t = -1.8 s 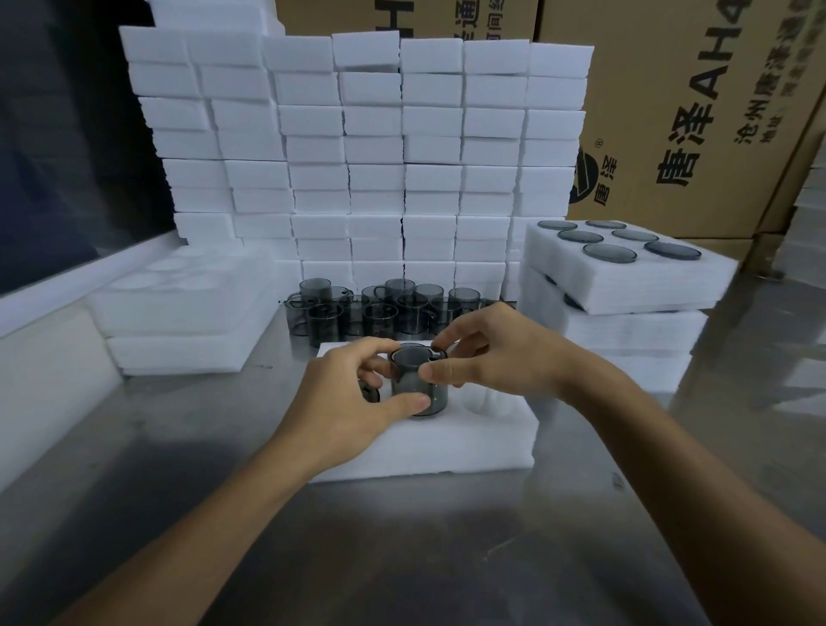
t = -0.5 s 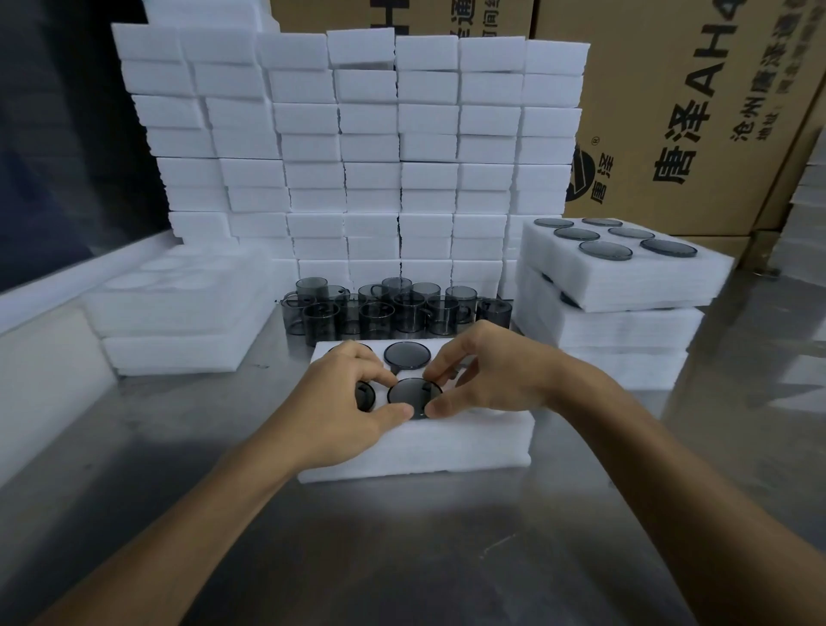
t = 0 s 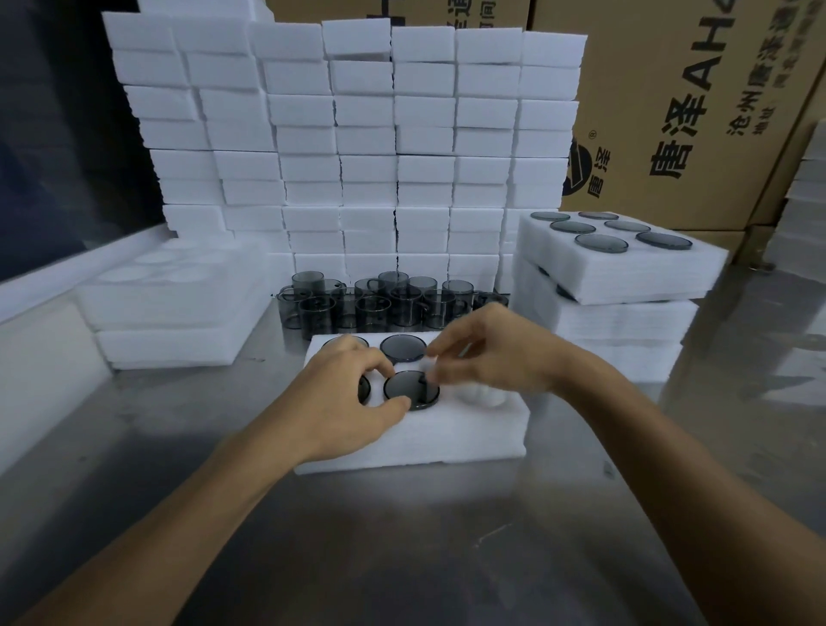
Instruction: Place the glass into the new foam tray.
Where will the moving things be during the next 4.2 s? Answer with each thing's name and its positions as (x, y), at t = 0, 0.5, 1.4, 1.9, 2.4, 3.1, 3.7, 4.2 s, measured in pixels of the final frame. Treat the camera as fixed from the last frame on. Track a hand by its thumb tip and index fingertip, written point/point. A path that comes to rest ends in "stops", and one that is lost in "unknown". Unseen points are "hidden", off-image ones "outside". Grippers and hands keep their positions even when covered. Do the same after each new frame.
smoky glass cup: (410, 390) (385, 377) stops
smoky glass cup: (490, 302) (490, 302) (473, 313) (417, 280) (359, 288) (361, 283) (363, 281) (370, 297)
left hand: (411, 400)/(399, 380) (391, 389)/(377, 369) (384, 413)/(381, 350) (372, 336)/(355, 300) (328, 312)/(382, 292) (399, 337)/(353, 282) (400, 335)/(365, 273) (370, 286)/(386, 315)
right hand: (426, 374)/(425, 360) (479, 304)/(470, 280) (492, 313)/(487, 319) (440, 290)/(434, 282) (415, 291)/(406, 288) (380, 312)/(389, 283) (390, 322)/(392, 268) (385, 330)/(388, 264)

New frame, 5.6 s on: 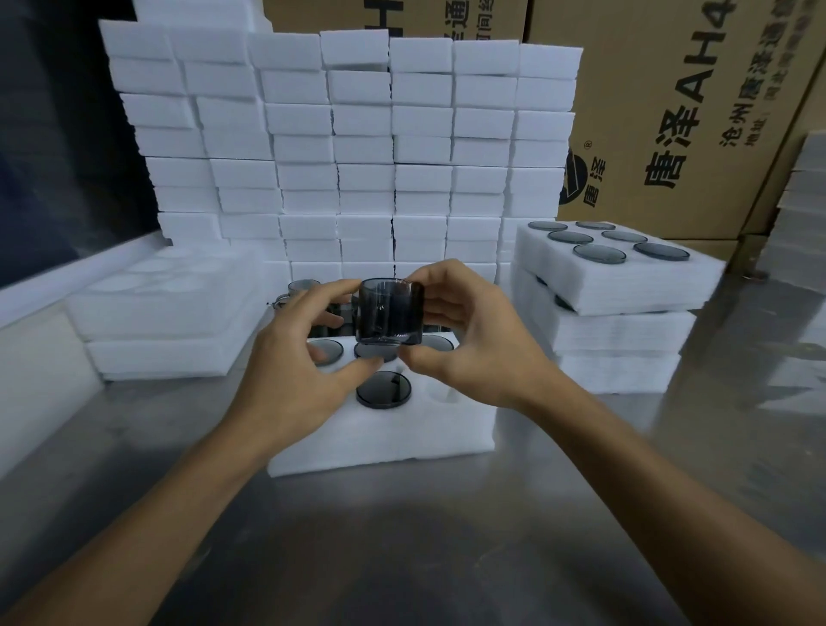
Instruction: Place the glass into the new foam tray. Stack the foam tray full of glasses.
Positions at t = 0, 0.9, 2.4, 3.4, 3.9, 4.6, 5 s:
smoky glass cup: (388, 311) (445, 355) (448, 372) (446, 384) stops
left hand: (385, 355)/(367, 278) (443, 383)/(418, 310) (449, 373)/(450, 347) (445, 379)/(433, 361) (263, 285)/(250, 269) (271, 338)/(267, 337) (304, 349)/(304, 361)
right hand: (399, 355)/(405, 296) (414, 358)/(444, 335) (453, 370)/(456, 342) (448, 389)/(451, 370) (422, 305)/(426, 298) (441, 354)/(440, 358) (453, 363)/(442, 362)

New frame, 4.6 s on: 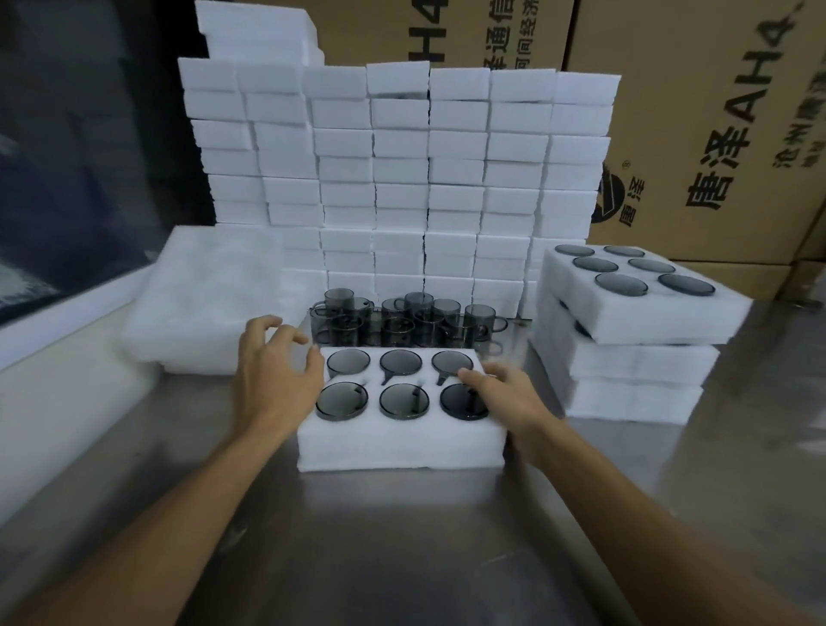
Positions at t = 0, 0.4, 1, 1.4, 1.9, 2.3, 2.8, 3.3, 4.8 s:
smoky glass cup: (404, 401) (404, 401) (416, 414) (423, 405) (564, 469) (693, 476) (686, 449) (656, 412) (651, 408)
smoky glass cup: (463, 401) (463, 401) (478, 417) (494, 407) (648, 479) (765, 474) (754, 451) (717, 414) (711, 411)
white foam tray with glasses: (401, 409) (403, 410) (413, 420) (424, 408) (560, 477) (674, 483) (671, 458) (646, 422) (643, 416)
left hand: (307, 346)/(304, 345) (335, 357)/(334, 369) (353, 402)/(356, 384) (339, 410)/(353, 363) (462, 432)/(447, 411) (591, 456)/(561, 426) (588, 430)/(583, 426) (578, 399)/(567, 392) (255, 357)/(232, 295)
right hand: (460, 370)/(459, 373) (471, 379)/(461, 378) (493, 389)/(480, 407) (512, 376)/(504, 369) (629, 438)/(639, 450) (722, 437)/(711, 436) (718, 416)/(707, 407) (688, 388)/(679, 380) (471, 372)/(470, 361)

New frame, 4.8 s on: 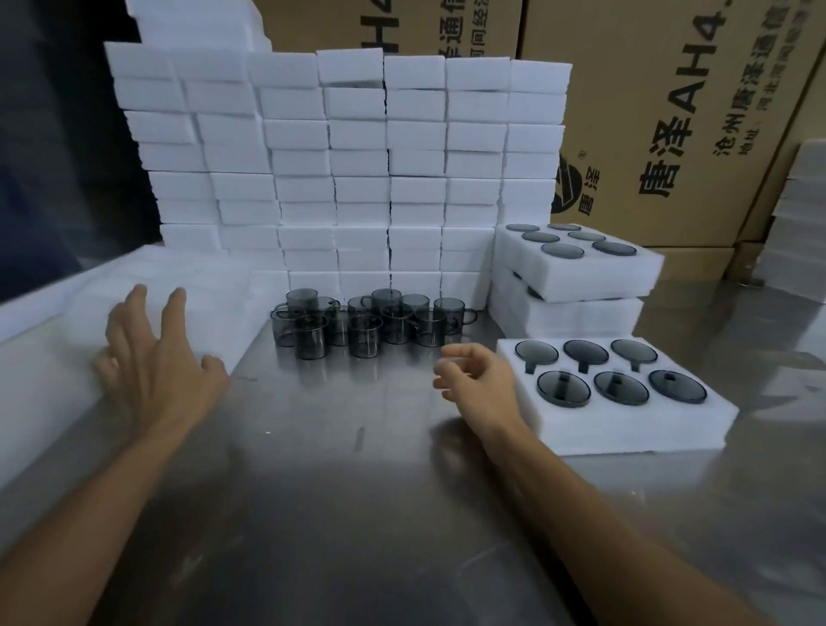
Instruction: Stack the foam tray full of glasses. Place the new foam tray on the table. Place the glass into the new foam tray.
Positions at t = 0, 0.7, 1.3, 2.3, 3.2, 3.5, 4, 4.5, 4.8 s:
white six-hole foam tray: (161, 307) (257, 285) (385, 377) (381, 426) stops
smoky glass cup: (364, 336) (364, 336) (364, 336) (364, 336) (364, 336) (366, 337) (369, 337) (371, 308) (376, 299)
left hand: (209, 366)/(179, 299) (251, 359)/(248, 319) (326, 423)/(331, 387) (282, 401)/(287, 372) (283, 390)/(285, 367) (280, 382)/(283, 364) (282, 381)/(283, 367) (275, 371)/(275, 357) (359, 350)/(334, 294)
right hand: (443, 366)/(441, 354) (460, 348)/(460, 349) (468, 357)/(462, 359) (468, 396)/(457, 379) (418, 330)/(413, 315) (353, 332)/(360, 314) (360, 339)/(377, 338) (353, 326)/(370, 293) (348, 321)/(381, 257)

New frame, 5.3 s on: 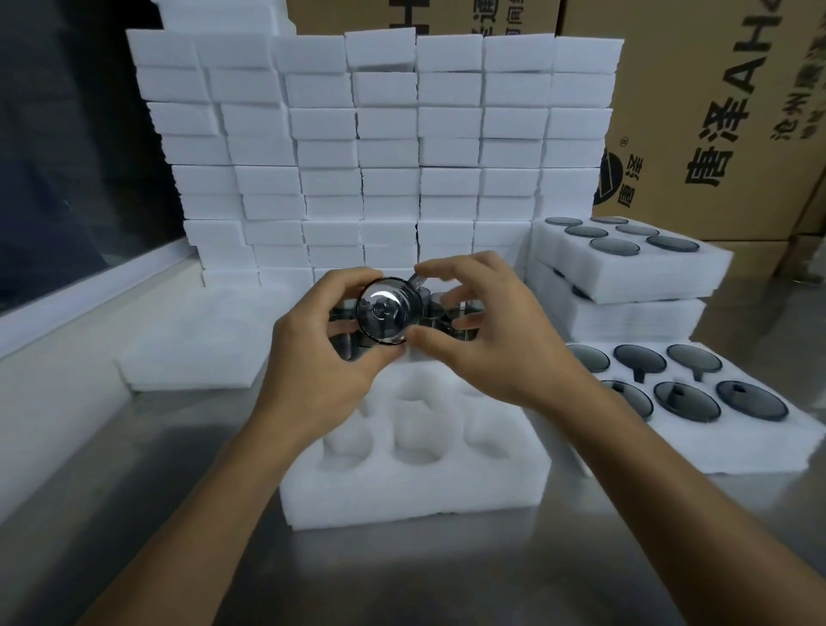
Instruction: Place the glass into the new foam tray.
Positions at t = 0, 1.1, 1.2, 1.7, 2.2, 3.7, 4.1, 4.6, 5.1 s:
smoky glass cup: (390, 311) (387, 303) (386, 306) (391, 319) (387, 322) (376, 332) (361, 342) (352, 352) (343, 369)
left hand: (409, 342)/(384, 277) (363, 290)/(374, 280) (358, 283)/(380, 291) (378, 287)/(403, 315) (391, 338)/(370, 299) (408, 374)/(364, 284) (374, 375)/(355, 301) (351, 375)/(343, 314) (321, 380)/(337, 334)
right hand: (403, 330)/(413, 261) (424, 324)/(416, 276) (424, 325)/(415, 274) (403, 335)/(413, 287) (388, 373)/(385, 280) (379, 329)/(404, 311) (393, 327)/(395, 293) (373, 357)/(382, 338) (382, 383)/(372, 364)

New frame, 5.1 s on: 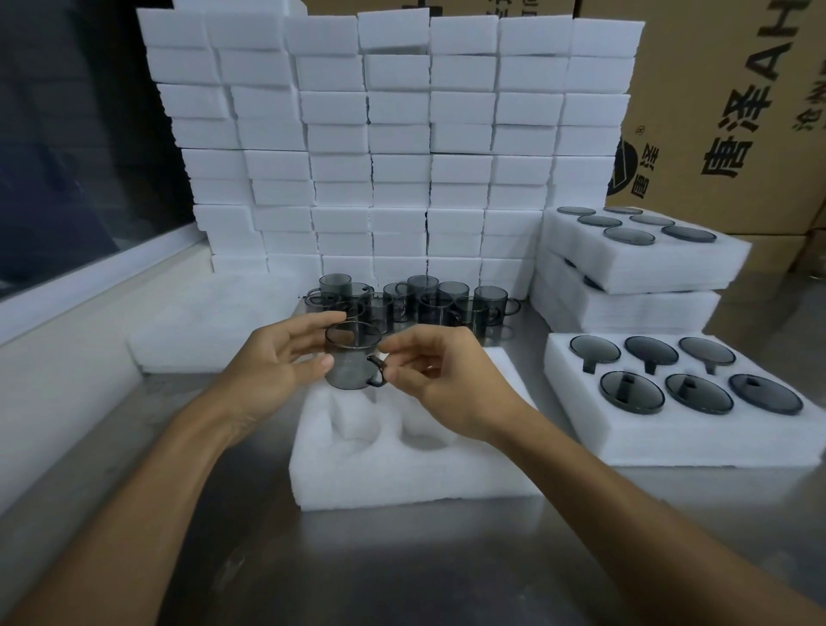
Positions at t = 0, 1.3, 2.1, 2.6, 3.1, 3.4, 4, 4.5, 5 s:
smoky glass cup: (352, 354) (356, 371) (358, 370) (358, 370) (358, 370) hidden hidden hidden hidden
smoky glass cup: (490, 306) (490, 306) (484, 305) (482, 306) (457, 291) (421, 299) (424, 310) (425, 319) (430, 327)
left hand: (330, 365)/(346, 319) (350, 379)/(360, 348) (346, 364)/(350, 335) (331, 347)/(328, 321) (389, 354)/(383, 302) (423, 337)/(406, 268) (417, 287)/(430, 312) (409, 326)/(428, 315) (440, 360)/(429, 305)
right hand: (391, 368)/(381, 350) (372, 367)/(374, 353) (466, 320)/(484, 293) (468, 321)/(474, 325) (453, 311)/(465, 302) (419, 333)/(446, 295) (452, 296)/(455, 285) (456, 299)/(455, 294) (426, 344)/(437, 299)

